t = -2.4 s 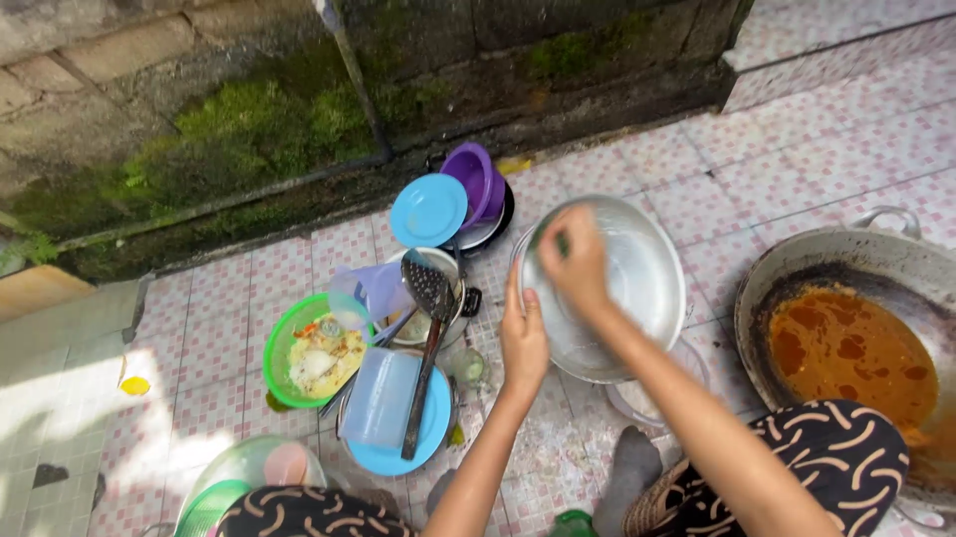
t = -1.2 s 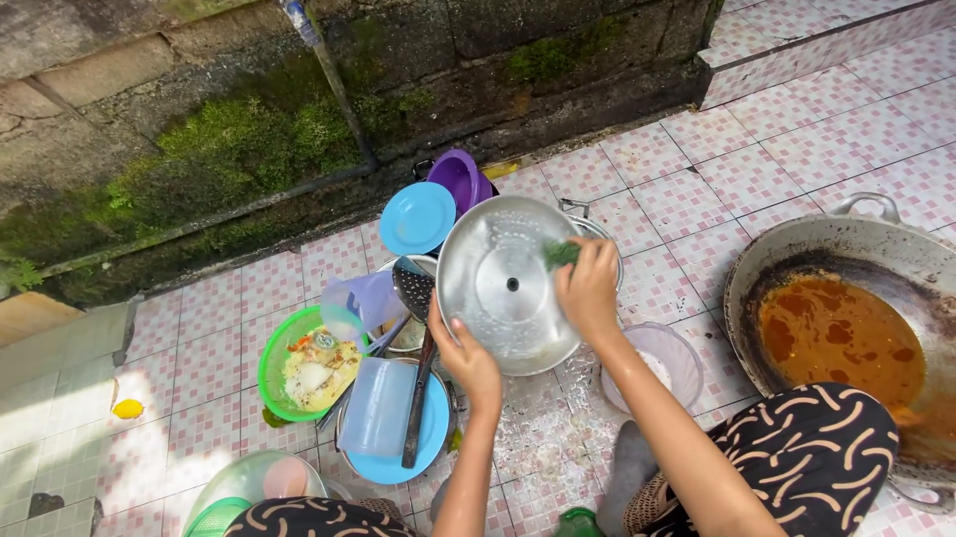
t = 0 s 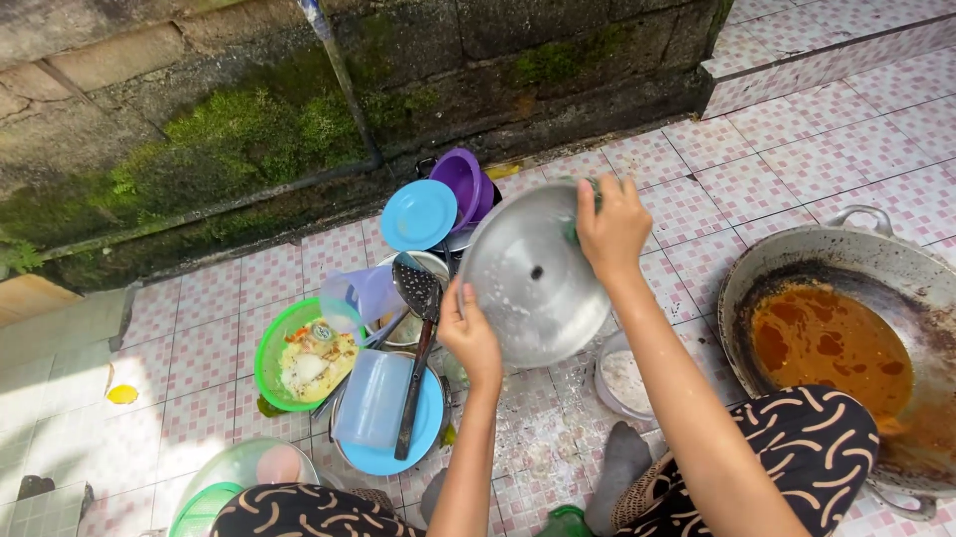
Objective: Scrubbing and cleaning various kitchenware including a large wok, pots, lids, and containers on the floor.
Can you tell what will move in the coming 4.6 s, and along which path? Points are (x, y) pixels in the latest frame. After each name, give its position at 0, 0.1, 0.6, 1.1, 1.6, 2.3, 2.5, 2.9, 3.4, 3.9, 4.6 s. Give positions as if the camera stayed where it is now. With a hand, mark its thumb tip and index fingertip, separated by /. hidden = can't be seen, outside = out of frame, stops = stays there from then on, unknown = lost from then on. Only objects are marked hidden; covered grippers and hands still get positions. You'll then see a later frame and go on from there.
metal pot lid with black knob: (536, 273) (522, 261) (507, 243) (561, 296) (570, 303) (422, 216) (412, 236) (402, 270) (394, 285) stops
green scouring pad: (577, 231) (573, 259) (585, 285) (520, 257) (554, 215) (612, 376) (607, 380) (610, 373) (619, 372) (568, 320) hidden
perforated metal steamer plate: hidden hidden hidden hidden hidden (552, 272) (552, 272) (552, 272) (552, 272) (534, 315) (538, 326)
two-handled aluminum pot: (555, 271) (555, 271) (555, 271) (555, 271) (555, 271) (555, 271) (555, 271) (555, 271) (544, 281) (539, 324) (540, 331)
left hand: (470, 283)/(470, 271) (457, 285)/(455, 272) (527, 324)/(519, 306) (490, 267)/(504, 277) (503, 295)/(515, 313) (435, 220)/(424, 226) (421, 230)/(412, 238) (413, 274)/(366, 279) (540, 355)/(535, 337) (527, 386)/(516, 388) (527, 392)/(516, 392)
right hand: (577, 187)/(589, 195) (570, 226)/(597, 232) (571, 269)/(567, 270) (531, 222)/(533, 223) (576, 194)/(567, 195) (633, 351)/(631, 358) (623, 355)/(620, 365) (602, 363)/(623, 358) (602, 401)/(623, 359) (555, 316)/(568, 313) (532, 330)/(533, 329)

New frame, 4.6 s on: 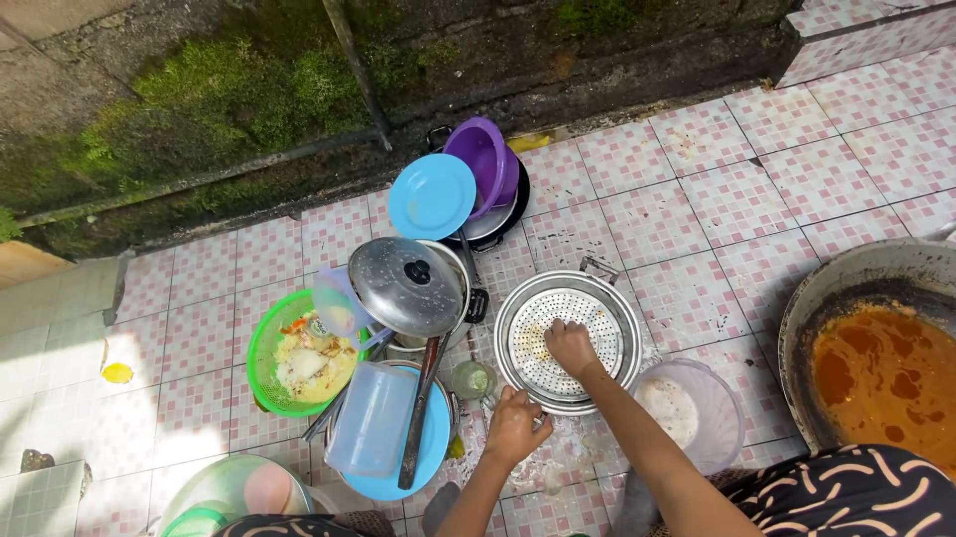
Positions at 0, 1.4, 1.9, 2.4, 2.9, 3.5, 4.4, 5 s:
green scouring pad: hidden (566, 365) (543, 313) (609, 242) (590, 346) (571, 401) (506, 383) (554, 347)
perforated metal steamer plate: (565, 340) (554, 334) (581, 308) (573, 340) (546, 305) (569, 318) (596, 331) (608, 369)
two-handled aluminum pot: (566, 342) (566, 381) stops
left hand: (548, 421)/(535, 418) (487, 340)/(485, 333) (558, 362)/(554, 324) (543, 391)/(546, 343) (502, 331)/(507, 299) (512, 344)/(531, 309) (547, 354)/(542, 334) (568, 359)/(551, 365)
right hand: (557, 340)/(558, 339) (544, 335)/(562, 341) (544, 295)/(570, 285) (585, 218)/(602, 231) (573, 351)/(616, 314) (595, 324)/(603, 279) (492, 348)/(505, 344) (556, 321)/(561, 326)

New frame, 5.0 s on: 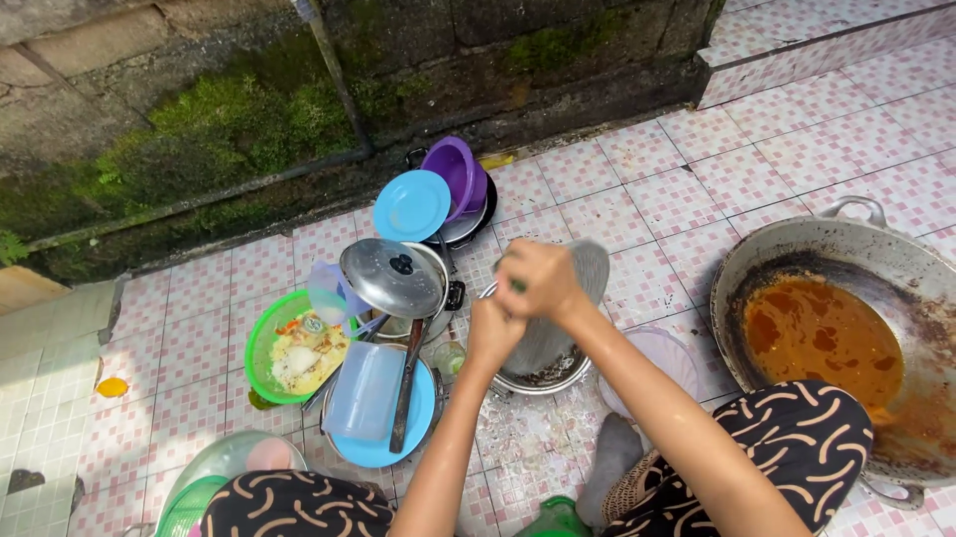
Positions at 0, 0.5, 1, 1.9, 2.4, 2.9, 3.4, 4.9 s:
green scouring pad: (514, 280) (552, 244) (587, 250) (583, 250) (560, 271) (544, 258) (500, 301) (616, 368)
perforated metal steamer plate: (560, 306) (537, 311) (550, 311) (555, 308) (545, 307) (565, 308) (578, 280) (482, 286)
left hand: (529, 305)/(517, 315) (526, 303)/(516, 314) (512, 313)/(511, 314) (531, 307)/(518, 323) (539, 313)/(538, 297) (530, 317)/(534, 314) (536, 299)/(513, 280) (447, 316)/(451, 303)
right hand: (514, 259)/(519, 264) (550, 229)/(547, 215) (596, 220)/(580, 229) (601, 213)/(583, 218) (569, 235)/(565, 249) (545, 236)/(540, 246) (497, 284)/(500, 281) (632, 341)/(623, 337)

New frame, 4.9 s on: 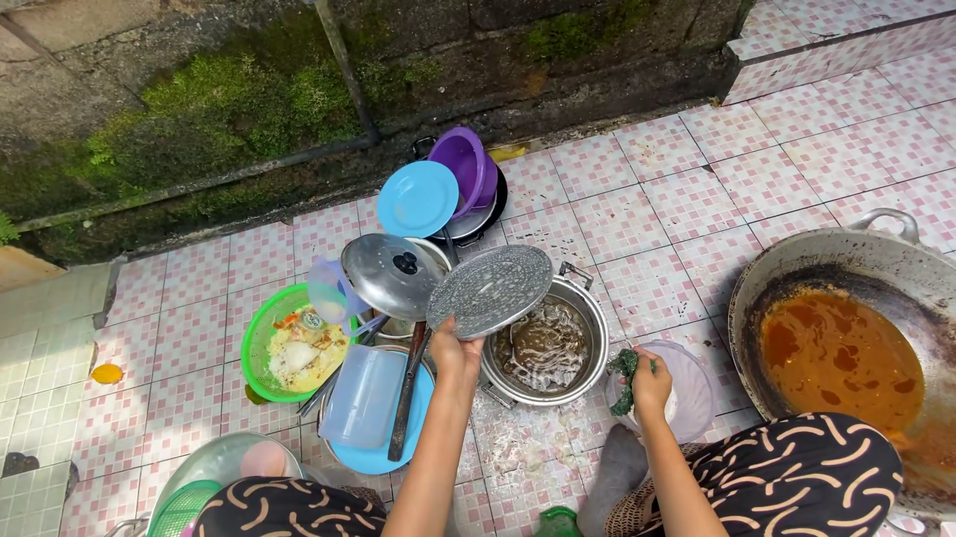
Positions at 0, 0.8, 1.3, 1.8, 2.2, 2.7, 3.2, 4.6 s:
green scouring pad: (624, 379) (624, 377) (623, 377) (636, 387) (622, 411) (623, 403) (617, 392) (565, 327)
perforated metal steamer plate: (490, 291) (493, 268) (484, 227) (473, 227) (468, 247) stops
two-handled aluminum pot: (542, 342) (542, 342) (542, 342) (542, 342) (537, 350) (538, 344) (530, 341) (563, 275)
left hand: (451, 318)/(455, 304) (460, 298)/(468, 291) (463, 250)/(464, 243) (461, 256)/(464, 257) (492, 386)/(464, 380) (503, 391)/(496, 390) (552, 344)/(555, 322) (510, 308)/(514, 309)
right hand: (643, 352)/(634, 347) (644, 355)/(636, 350) (642, 353)/(635, 349) (663, 376)/(650, 374) (616, 387)/(611, 394) (611, 404)/(617, 394) (604, 394)/(615, 392) (562, 320)/(566, 321)

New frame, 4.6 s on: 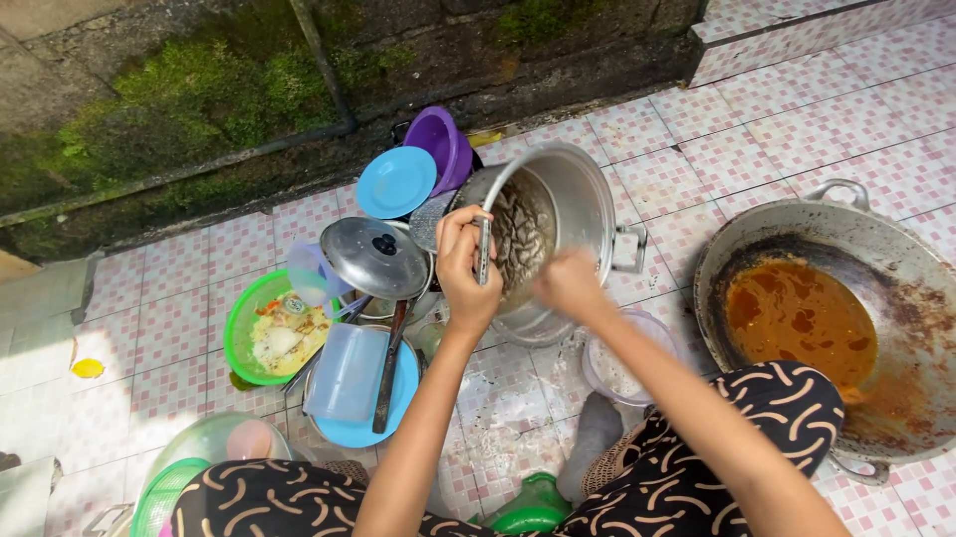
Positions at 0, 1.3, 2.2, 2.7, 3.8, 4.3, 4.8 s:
green scouring pad: (541, 286) hidden (538, 287) (461, 299) (517, 194) (537, 200) (606, 210)
two-handled aluminum pot: (538, 242) (576, 269) (522, 245) (536, 265) (565, 282) (547, 295) (509, 265)
left hand: (485, 256)/(489, 255) (492, 249)/(495, 249) (443, 257)/(442, 266) (439, 247)/(441, 260) (459, 257)/(459, 277) (460, 265)/(466, 262) (418, 252)/(424, 265)
right hand: (538, 280)/(541, 281) (505, 241)/(490, 238) (539, 313)/(537, 289) (465, 311)/(452, 283) (507, 170)/(523, 169) (532, 179)/(533, 184) (580, 249)/(585, 215)

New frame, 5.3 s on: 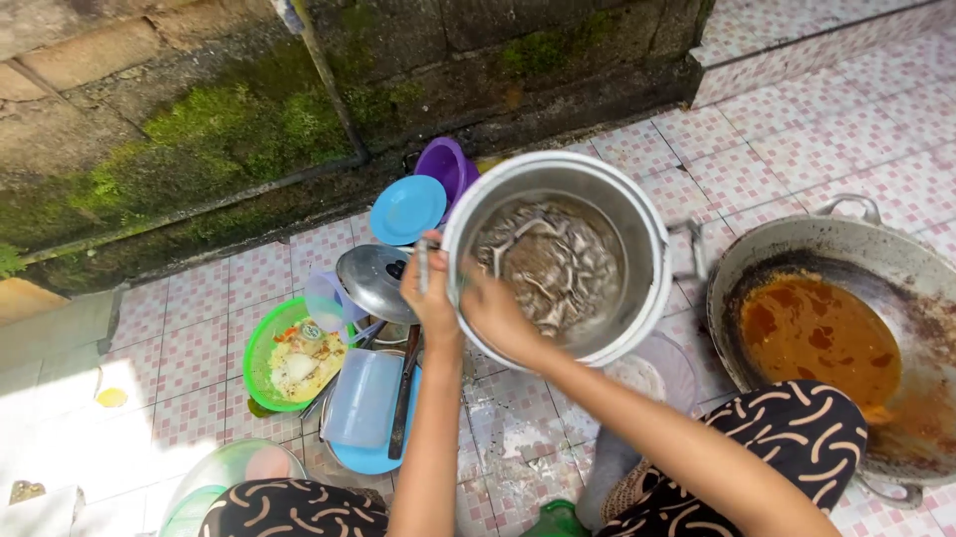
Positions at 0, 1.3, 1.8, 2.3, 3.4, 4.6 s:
green scouring pad: (465, 277) (428, 288) (568, 261) (549, 302) (619, 377) (590, 322)
two-handled aluminum pot: (556, 261) (562, 300) (524, 284) (503, 279) (544, 267) (571, 217)
left hand: (441, 258)/(441, 270) (479, 277)/(476, 268) (445, 260)/(438, 270) (409, 247)/(410, 248) (481, 269)/(504, 271) (573, 261)/(567, 260)
right hand: (468, 286)/(461, 264) (430, 264)/(447, 276) (550, 247)/(553, 265) (566, 322)/(547, 309) (617, 361)/(613, 368) (594, 297)/(589, 296)

